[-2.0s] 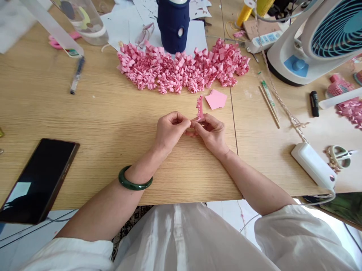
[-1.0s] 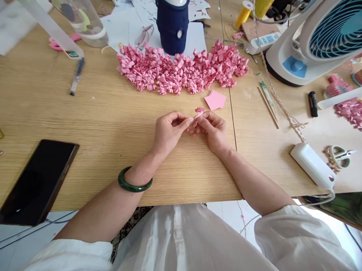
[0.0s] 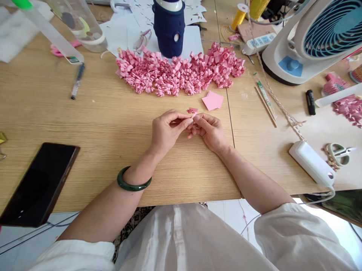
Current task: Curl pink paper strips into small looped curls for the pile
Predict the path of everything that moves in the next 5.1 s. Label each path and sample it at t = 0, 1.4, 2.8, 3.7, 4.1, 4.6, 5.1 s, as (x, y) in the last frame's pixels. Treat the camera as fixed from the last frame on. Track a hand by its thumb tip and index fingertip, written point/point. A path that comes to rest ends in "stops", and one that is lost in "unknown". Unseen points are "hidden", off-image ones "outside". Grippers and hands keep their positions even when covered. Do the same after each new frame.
pink fringed paper strip: (192, 113) (201, 113) (199, 112) (202, 111) (204, 110) (202, 112) (200, 112)
left hand: (192, 118)/(192, 119) (195, 119)/(194, 124) (192, 120)/(187, 128) (185, 107)/(187, 120) (193, 118)/(192, 115) (192, 118)/(192, 121) (190, 119)/(188, 123)

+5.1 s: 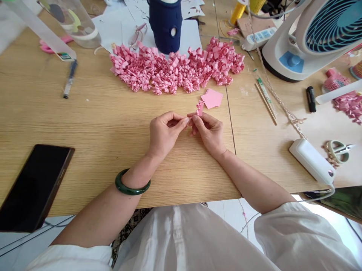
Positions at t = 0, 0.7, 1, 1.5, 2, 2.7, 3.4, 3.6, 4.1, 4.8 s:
left hand: (189, 118)/(187, 122) (189, 111)/(190, 118) (192, 115)/(191, 116) (191, 117)/(189, 120) (190, 118)/(187, 122) (191, 117)/(187, 122) (190, 118)/(186, 123) (190, 118)/(185, 123) (188, 109)/(187, 119) (190, 115)/(191, 118)
right hand: (192, 114)/(187, 119) (192, 114)/(194, 119) (192, 116)/(193, 120) (192, 115)/(192, 120) (190, 115)/(192, 123) (189, 116)/(188, 121) (195, 111)/(192, 121) stops

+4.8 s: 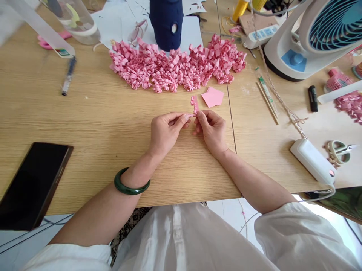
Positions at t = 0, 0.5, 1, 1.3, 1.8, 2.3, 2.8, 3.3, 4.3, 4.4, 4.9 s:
left hand: (190, 114)/(192, 117) (189, 115)/(190, 119) (191, 117)/(188, 123) (192, 118)/(186, 123) (192, 118)/(186, 124) (188, 107)/(187, 120) (193, 117)/(193, 117) (190, 119)/(189, 122) (187, 107)/(190, 115) stops

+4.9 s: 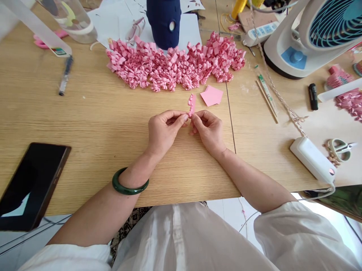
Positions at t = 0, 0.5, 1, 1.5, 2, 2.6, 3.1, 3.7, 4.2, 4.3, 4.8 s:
pink fringed paper strip: (192, 108) (190, 110) (191, 110) (194, 110) (192, 111) (187, 113) (191, 117) (192, 117) (189, 119) (188, 121) (187, 125)
left hand: (189, 115)/(189, 115) (190, 117)/(187, 117) (194, 117)/(187, 120) (197, 121)/(191, 118) (187, 116)/(190, 118) (188, 113)/(183, 105) (189, 117)/(187, 107) (193, 121)/(192, 107) (194, 115)/(189, 108) (193, 115)/(187, 107) (189, 112)/(184, 104)
right hand: (190, 111)/(191, 121) (189, 111)/(189, 121) (189, 111)/(189, 121) (190, 108)/(193, 120) (188, 110)/(192, 121) (186, 118)/(187, 125) (189, 110)/(190, 118) (193, 109)/(194, 117) (187, 112)/(190, 121) (184, 115)/(189, 123) (183, 115)/(187, 124)

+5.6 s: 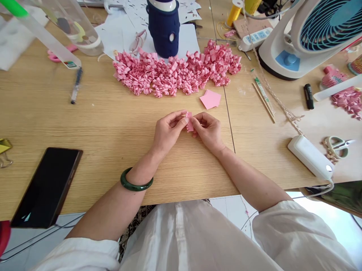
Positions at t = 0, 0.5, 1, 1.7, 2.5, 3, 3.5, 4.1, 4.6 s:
pink fringed paper strip: (189, 123) (186, 123) (188, 123) (185, 126) (182, 125) (182, 124) (186, 125) (187, 121) (188, 121)
left hand: (190, 118)/(189, 113) (191, 115)/(189, 122) (192, 118)/(190, 124) (187, 119)/(187, 127) (184, 116)/(181, 130) (185, 112)/(182, 126) (188, 115)/(189, 124) (190, 120)/(189, 123) (192, 120)/(189, 124)
right hand: (188, 115)/(191, 124) (187, 118)/(190, 120) (189, 116)/(191, 122) (190, 120)/(188, 123) (193, 124)/(184, 116) (194, 122)/(184, 114) (189, 116)/(191, 122) (187, 117)/(192, 123) (189, 119)/(192, 123)

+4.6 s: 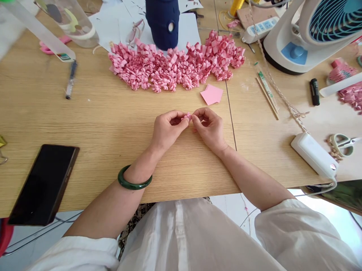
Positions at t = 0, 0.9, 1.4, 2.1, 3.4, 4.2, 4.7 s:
left hand: (193, 116)/(189, 120) (188, 115)/(187, 120) (187, 107)/(184, 116) (195, 114)/(191, 118) (194, 113)/(189, 119) (191, 117)/(189, 128) (189, 116)/(188, 128)
right hand: (189, 115)/(193, 119) (191, 119)/(187, 121) (195, 118)/(184, 114) (190, 112)/(193, 120) (188, 114)/(190, 118) (188, 114)/(195, 120) (190, 116)/(193, 120)

